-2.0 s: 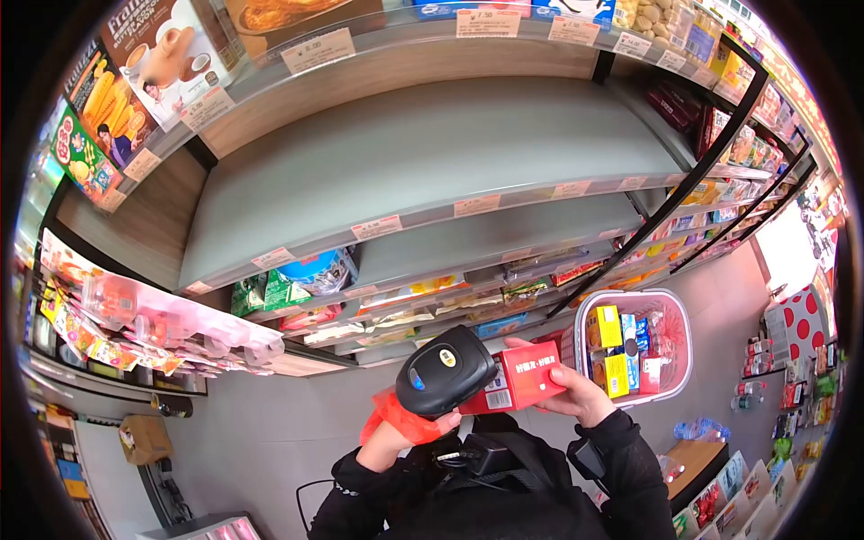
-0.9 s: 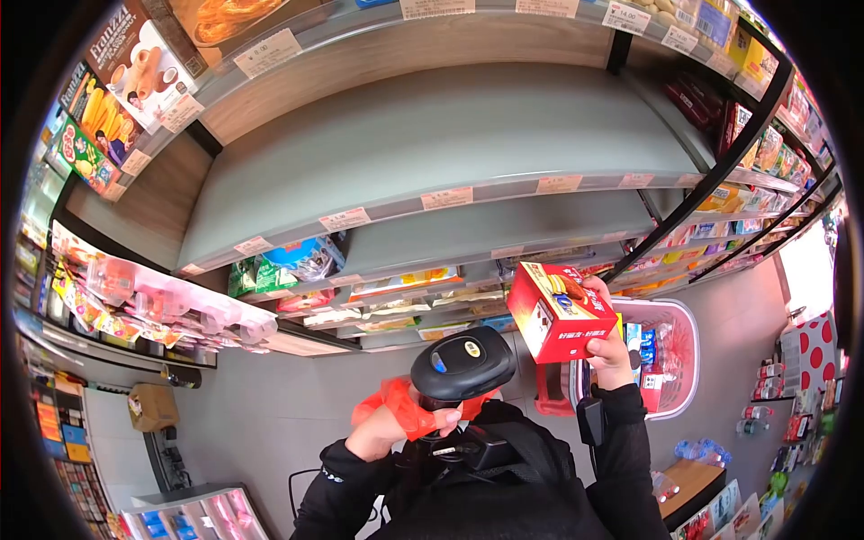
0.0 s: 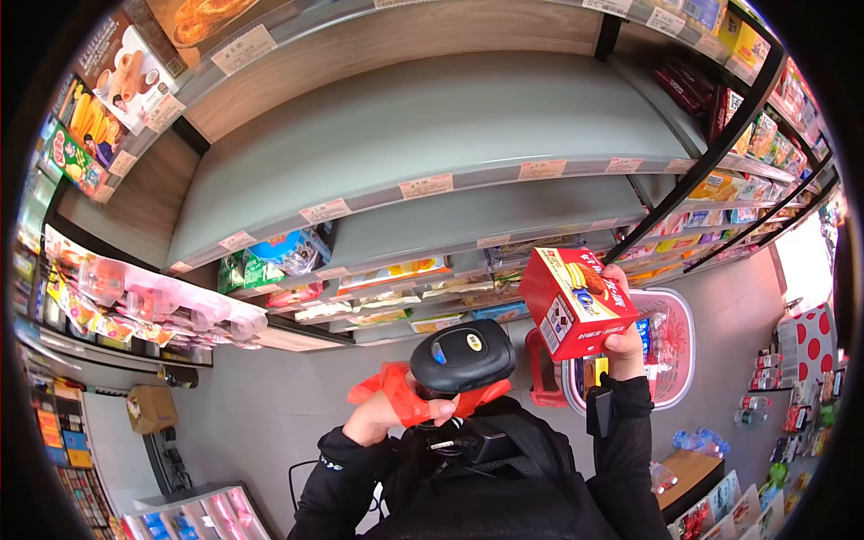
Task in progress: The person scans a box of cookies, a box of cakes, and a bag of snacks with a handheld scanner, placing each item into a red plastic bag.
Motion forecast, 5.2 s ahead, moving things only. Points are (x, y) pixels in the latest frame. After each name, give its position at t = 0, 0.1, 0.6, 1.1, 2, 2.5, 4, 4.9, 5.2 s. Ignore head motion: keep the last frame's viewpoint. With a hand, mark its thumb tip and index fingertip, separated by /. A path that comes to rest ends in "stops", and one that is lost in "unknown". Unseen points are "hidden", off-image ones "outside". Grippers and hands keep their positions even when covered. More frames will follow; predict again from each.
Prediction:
black handheld barcode scanner: (462, 358) (461, 358) (457, 357) (455, 358) (400, 297) (406, 306) (261, 343) (290, 286) (305, 289)
red plastic bag: (408, 396) (408, 396) (409, 396) (411, 399) (448, 347) (449, 377) (289, 377) (327, 316) (285, 341)
red cake box: (576, 302) (575, 302) (576, 297) (563, 303) (506, 363) (461, 339) hidden hidden hidden
blue striped snack bag: (279, 247) (279, 247) (279, 247) (279, 247) (279, 247) (279, 247) (280, 252) (377, 271) (376, 287)
right hand: (610, 341)/(604, 269) (610, 342)/(603, 269) (606, 339)/(603, 264) (590, 346)/(586, 276) (556, 341)/(504, 329) (489, 330)/(448, 325) (279, 257)/(301, 219) (387, 227)/(390, 235) (390, 248)/(391, 251)

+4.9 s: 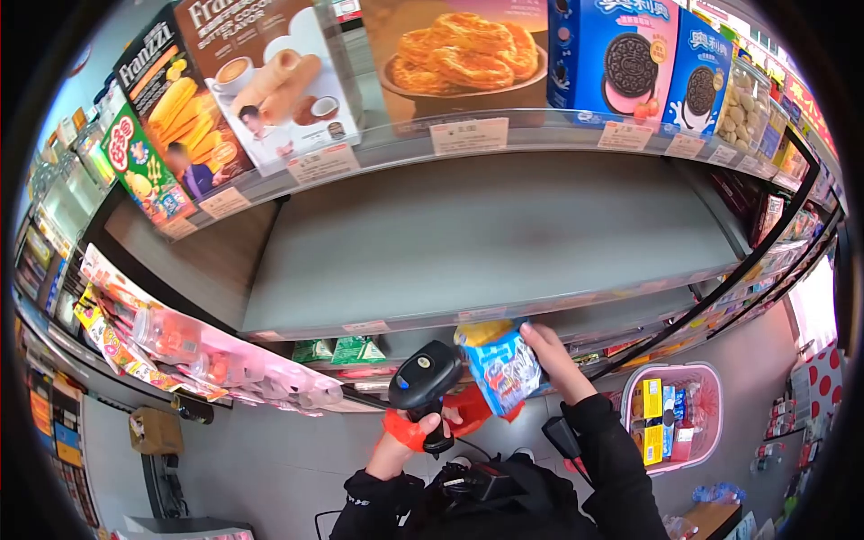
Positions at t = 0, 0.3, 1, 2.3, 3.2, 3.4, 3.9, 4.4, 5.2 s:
black handheld barcode scanner: (424, 378) (453, 386) (524, 395) (565, 443) (595, 441) (590, 443) (569, 433) (574, 414) (534, 440)
red plastic bag: (466, 409) (432, 436) (482, 440) (528, 483) (615, 465) (614, 465) (597, 463) (557, 487) (483, 499)
blue striped snack bag: (501, 364) (499, 378) (554, 359) (646, 375) (642, 372) (641, 373) (643, 374) (577, 430) (492, 465)
left hand: (439, 415)/(441, 390) (468, 424)/(473, 387) (533, 439)/(543, 407) (565, 481)/(562, 458) (596, 476)/(598, 455) (588, 477)/(590, 456) (577, 468)/(576, 453) (597, 465)/(583, 422) (542, 491)/(544, 482)
right hand: (520, 327)/(510, 331) (521, 346)/(509, 345) (555, 393)/(539, 372) (664, 371)/(635, 368) (659, 360)/(636, 362) (658, 361)/(636, 363) (661, 368)/(636, 364) (584, 439)/(574, 405) (482, 496)/(470, 486)

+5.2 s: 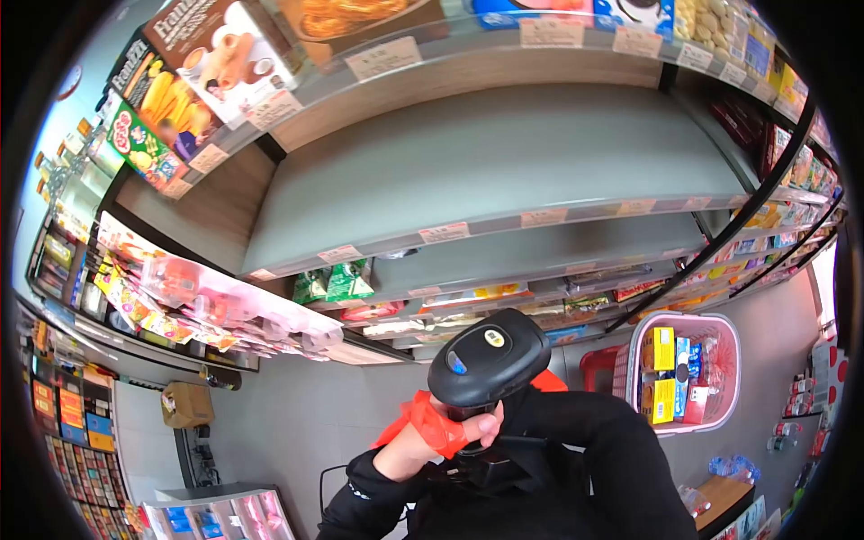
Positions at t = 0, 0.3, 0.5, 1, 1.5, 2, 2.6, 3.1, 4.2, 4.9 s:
black handheld barcode scanner: (487, 360) (363, 369) (343, 372) (328, 365) (368, 360) (442, 363) (499, 366) (508, 369) (495, 362) (427, 326)
red plastic bag: (429, 423) (427, 390) (410, 395) (364, 394) (412, 389) (472, 401) (506, 412) (513, 412) (510, 408) (414, 400)
blue striped snack bag: (456, 391) (410, 399) (378, 404) hidden hidden hidden hidden hidden hidden hidden
blue striped snack bag: (396, 254) (396, 254) (398, 256) (405, 262) (483, 314) (591, 313) (554, 300) (554, 295) (554, 291) (488, 337)
left hand: (495, 422)/(500, 412) (381, 420)/(391, 373) (360, 417)/(367, 379) (343, 396)/(344, 390) (376, 398)/(381, 382) (440, 406)/(439, 393) (492, 406)/(493, 383) (502, 409)/(504, 382) (495, 401)/(492, 383) (452, 376)/(453, 331)
right hand: (456, 432)/(449, 422) (432, 421)/(424, 413) (420, 322)/(423, 301) (405, 238)/(413, 221) (504, 286)/(483, 297) (616, 298)/(575, 303) (591, 283)/(563, 291) (593, 271)/(557, 280) (585, 275)/(559, 282) (496, 362)/(491, 323)

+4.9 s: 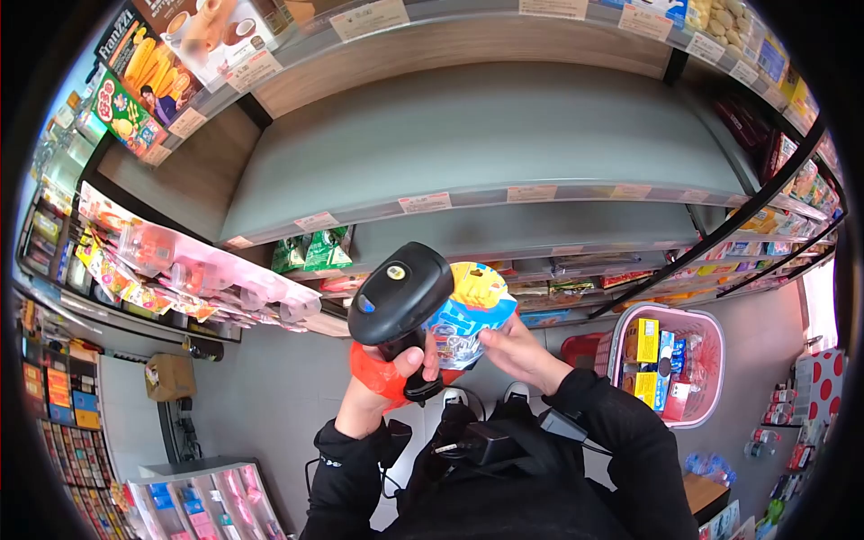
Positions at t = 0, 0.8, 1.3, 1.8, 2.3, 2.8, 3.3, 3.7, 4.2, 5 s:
black handheld barcode scanner: (400, 300) (428, 307) (579, 300) (513, 411) (562, 360) (553, 293) (551, 272) (578, 291) (587, 301) (629, 338)
red plastic bag: (382, 378) (421, 384) (404, 376) (339, 359) (348, 325) (372, 300) (375, 311) (373, 311) (368, 307) (364, 307)
blue striped snack bag: (467, 315) (442, 328) (423, 337) (358, 337) (360, 309) (386, 289) (395, 295) (397, 297) (394, 296) (389, 295)
left hand: (423, 354)/(428, 306) (457, 354)/(454, 323) (402, 355)/(403, 312) (345, 338)/(353, 316) (334, 308)/(310, 274) (355, 258)/(314, 234) (346, 254)/(317, 235) (348, 246)/(316, 229) (348, 240)/(319, 225) (337, 243)/(322, 232)
right hand: (474, 342)/(470, 301) (452, 388)/(442, 325) (567, 363)/(573, 317) (529, 448)/(524, 414) (577, 386)/(584, 367) (560, 315)/(550, 292) (561, 300)/(553, 271) (595, 316)/(590, 298) (587, 330)/(591, 306) (629, 362)/(633, 349)

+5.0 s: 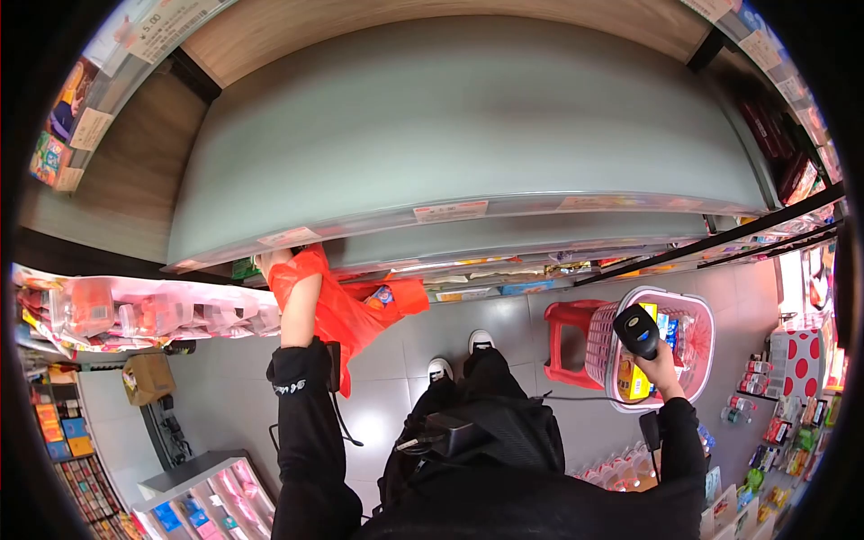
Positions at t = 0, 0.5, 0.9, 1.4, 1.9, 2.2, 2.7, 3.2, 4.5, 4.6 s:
black handheld barcode scanner: (637, 332) (635, 322) (571, 344) (554, 331) (563, 306) (575, 276) (537, 278) (462, 327) (422, 304) (421, 301)
red plastic bag: (351, 313) (348, 350) (355, 389) (347, 394) (350, 339) (358, 332) (357, 356) (385, 419) (386, 393) (387, 390)
blue striped snack bag: (379, 296) (368, 315) hidden hidden hidden hidden hidden hidden hidden hidden
green snack bag: hidden (292, 273) (286, 301) (283, 294) (302, 261) (330, 257) (323, 260) stops
left hand: (311, 239)/(291, 225) (297, 285)/(265, 254) (290, 349)/(252, 320) (287, 346)/(254, 319) (306, 265)/(281, 247) (321, 248)/(292, 229) (289, 357)/(337, 333) (458, 417)/(444, 331) (443, 353)/(395, 275) (443, 349)/(395, 274)
right hand: (636, 357)/(640, 343) (624, 368)/(614, 328) (586, 382)/(576, 349) (570, 367)/(564, 345) (573, 345)/(563, 321) (579, 318)/(571, 275) (555, 340)/(541, 301) (480, 402)/(498, 315) (568, 409)/(561, 408) (573, 417)/(566, 417)

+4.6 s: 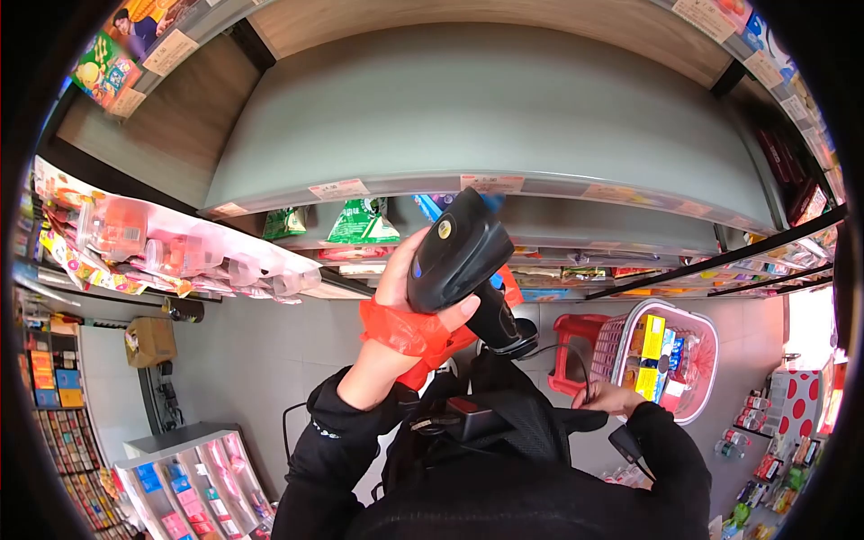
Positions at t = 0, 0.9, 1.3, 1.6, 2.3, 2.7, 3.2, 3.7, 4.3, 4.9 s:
black handheld barcode scanner: (459, 255) (509, 272) (495, 254) (527, 250) (547, 252) (565, 265) (563, 241) (605, 253) (619, 311) (570, 410)
red plastic bag: (416, 337) (437, 338) (453, 340) (438, 327) (382, 281) (388, 282) (395, 297) (446, 299) (418, 355) (397, 399)
blue striped snack bag: (435, 207) (435, 207) (435, 207) (435, 207) (435, 207) (435, 207) (435, 207) (466, 212) (385, 292) (317, 369)
green snack bag: (362, 223) (362, 223) (362, 223) (362, 223) (359, 224) (387, 227) (363, 222) stops
left hand: (474, 301)/(437, 230) (513, 332)/(487, 237) (514, 305)/(461, 227) (444, 310)/(431, 254) (382, 238)/(334, 205) (389, 216)/(359, 200) (445, 255)/(423, 216) (450, 223)/(450, 190) (351, 331)/(376, 285) (268, 364)/(317, 331)
right hand: (577, 414)/(570, 413) (628, 365)/(618, 355) (489, 328)/(500, 245) (517, 319)/(510, 270) (549, 306)/(542, 254) (563, 314)/(560, 261) (560, 284)/(560, 265) (603, 299)/(600, 267) (608, 360)/(618, 298) (555, 453)/(565, 390)

